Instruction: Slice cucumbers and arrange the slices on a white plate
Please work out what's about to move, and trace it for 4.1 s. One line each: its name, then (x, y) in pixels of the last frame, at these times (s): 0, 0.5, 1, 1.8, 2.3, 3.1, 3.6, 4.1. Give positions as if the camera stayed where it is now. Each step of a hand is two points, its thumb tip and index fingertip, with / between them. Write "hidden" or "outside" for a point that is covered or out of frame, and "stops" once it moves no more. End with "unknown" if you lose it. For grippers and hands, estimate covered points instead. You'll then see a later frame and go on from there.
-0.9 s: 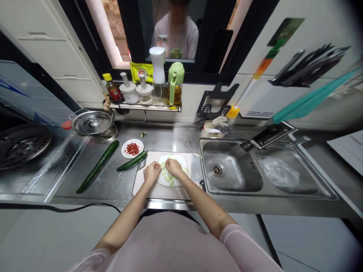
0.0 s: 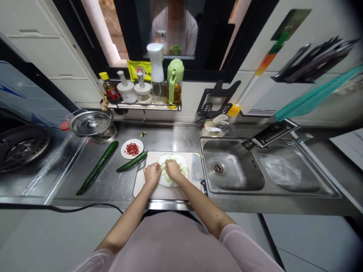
left hand: (159, 169)/(160, 168) (159, 168)/(158, 166) (162, 167)/(161, 166) (163, 167)/(163, 165) (163, 167)/(162, 165) (154, 161)/(153, 159) (138, 161)/(135, 159) (129, 159)/(128, 158)
right hand: (167, 166)/(166, 165) (167, 165)/(166, 165) (168, 168)/(167, 170) (166, 170)/(165, 170) (167, 170)/(166, 169) (183, 163)/(181, 161) (213, 177)/(210, 174) (205, 172)/(204, 170)

